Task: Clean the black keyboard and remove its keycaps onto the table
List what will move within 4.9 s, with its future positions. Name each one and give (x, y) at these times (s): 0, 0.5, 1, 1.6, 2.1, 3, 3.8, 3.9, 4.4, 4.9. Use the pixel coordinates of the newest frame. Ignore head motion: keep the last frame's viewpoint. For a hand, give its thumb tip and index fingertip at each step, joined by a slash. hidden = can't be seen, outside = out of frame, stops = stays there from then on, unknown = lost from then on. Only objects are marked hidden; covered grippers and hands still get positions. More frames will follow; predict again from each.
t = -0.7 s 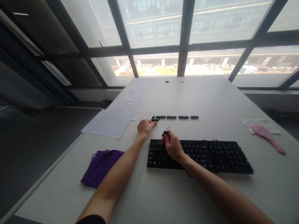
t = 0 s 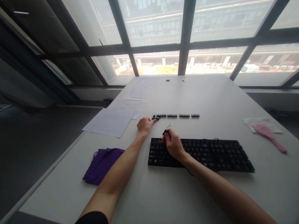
black wire keycap puller: (166, 131) (170, 127) (165, 136) (167, 137) (165, 139) (168, 137) (168, 138) (168, 137) (168, 138) (173, 132)
left hand: (157, 120)/(152, 123) (157, 120)/(154, 126) (161, 139)/(157, 147) (164, 146)/(164, 144) (164, 144)/(164, 144) (165, 144)/(165, 144) (164, 144)/(165, 143) (165, 144)/(165, 143) (165, 144)/(165, 141) (164, 141)/(164, 139)
right hand: (165, 134)/(165, 138) (169, 129)/(167, 132) (166, 137)/(166, 142) (167, 139)/(167, 144) (166, 141)/(165, 146) (168, 139)/(168, 144) (168, 139)/(167, 143) (168, 138)/(167, 142) (168, 139)/(167, 143) (171, 133)/(171, 137)

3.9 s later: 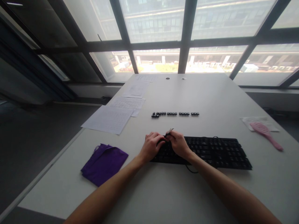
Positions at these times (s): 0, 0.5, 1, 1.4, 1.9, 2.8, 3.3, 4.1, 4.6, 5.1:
black wire keycap puller: (167, 134) (168, 135) (172, 129) (172, 129) (171, 130) (171, 130) (173, 129) (166, 135) (172, 133) (171, 134)
black keycap: hidden hidden (167, 138) (159, 121) (161, 119) (160, 116) stops
left hand: (164, 141)/(164, 140) (165, 141)/(165, 138) (164, 138)/(164, 136) (160, 122)/(159, 121) (161, 122)/(156, 124) (161, 118)/(156, 121) (161, 118)/(156, 121) (161, 139)/(164, 139) (168, 142)/(168, 140) (169, 142)/(168, 138)
right hand: (168, 135)/(167, 139) (168, 136)/(166, 140) (171, 131)/(170, 134) (171, 130)/(170, 133) (170, 132)/(169, 134) (170, 132)/(169, 135) (172, 130)/(171, 134) (169, 138)/(166, 142) (172, 135)/(170, 139) (171, 135)/(169, 139)

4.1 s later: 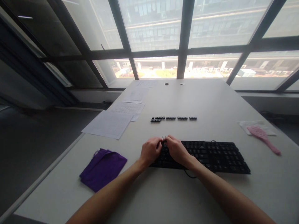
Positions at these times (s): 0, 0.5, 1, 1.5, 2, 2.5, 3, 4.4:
black wire keycap puller: (165, 139) (170, 137) (169, 138) (172, 134) stops
black keycap: hidden hidden hidden (167, 142) (159, 127) (161, 127) (162, 124) (162, 120)
left hand: (159, 144)/(163, 143) (166, 146)/(166, 145) (167, 146)/(166, 143) (167, 147)/(168, 144) (162, 128)/(160, 128) (161, 129)/(157, 129) (162, 125)/(158, 127) (164, 122)/(158, 125)
right hand: (167, 143)/(165, 146) (170, 139)/(169, 143) (169, 139)/(168, 144) (171, 135)/(170, 139) (172, 134)/(171, 137) (171, 135)/(171, 138) stops

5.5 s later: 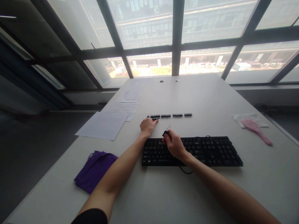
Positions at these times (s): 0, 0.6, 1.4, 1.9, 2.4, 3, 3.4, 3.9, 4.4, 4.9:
black wire keycap puller: (165, 133) (168, 131) (164, 140) (168, 136) (172, 132) stops
black keycap: hidden hidden hidden hidden (167, 141) (160, 122) (161, 122) (161, 121) (160, 119) (159, 118)
left hand: (158, 120)/(154, 124) (159, 139)/(161, 140) (161, 146)/(164, 145) (164, 144)/(165, 142) (165, 144)/(167, 142) (161, 124)/(159, 124) (160, 122)/(160, 119) (161, 122)/(160, 122) (161, 122)/(157, 124) (160, 121)/(156, 123)
right hand: (165, 135)/(164, 138) (168, 133)/(167, 136) (167, 142)/(164, 146) (168, 138)/(168, 142) (171, 133)/(171, 136) (172, 133)/(171, 136) (171, 134)/(171, 137) stops

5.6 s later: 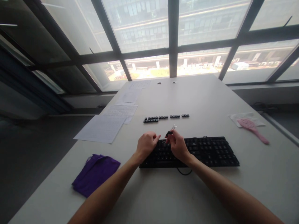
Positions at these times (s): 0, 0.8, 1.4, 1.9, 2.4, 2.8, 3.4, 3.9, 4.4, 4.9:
black keycap: hidden hidden (163, 143) (160, 132) (160, 124) (160, 124) (159, 121) stops
left hand: (159, 135)/(156, 139) (166, 147)/(166, 146) (166, 146)/(165, 141) (162, 134)/(161, 132) (161, 125)/(159, 125) (160, 126)/(156, 128) (160, 123)/(155, 126) (160, 122)/(154, 125) (160, 122)/(155, 126) (164, 144)/(167, 144)
right hand: (169, 135)/(168, 138) (169, 140)/(168, 144) (169, 139)/(167, 142) (172, 134)/(172, 136) (171, 134)/(170, 136) (171, 135)/(170, 137) (170, 136)/(169, 138) (170, 136)/(169, 139) (170, 136)/(170, 139) (175, 133)/(172, 135)

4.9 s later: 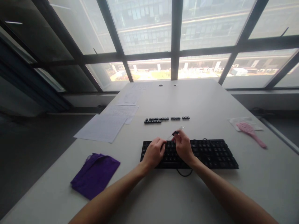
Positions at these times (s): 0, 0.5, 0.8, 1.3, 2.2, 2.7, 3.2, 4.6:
black wire keycap puller: (176, 133) (164, 139) (163, 143) (168, 138) (169, 136) (170, 135) (169, 135) (168, 136)
black keyboard: (186, 154) (180, 156) stops
black keycap: hidden hidden hidden hidden (165, 143) (163, 125) (163, 125) (162, 121)
left hand: (165, 145)/(168, 145) (157, 146)/(161, 146) (161, 149)/(163, 148) (164, 147)/(163, 147) (162, 147)/(165, 145) (164, 127)/(162, 126) (164, 127)/(160, 128) (163, 123)/(158, 126)
right hand: (176, 134)/(174, 136) (165, 140)/(163, 143) (164, 145)/(161, 149) (167, 141)/(166, 145) (168, 137)/(167, 141) (169, 136)/(168, 139) (169, 137)/(167, 139) (167, 138)/(166, 141)

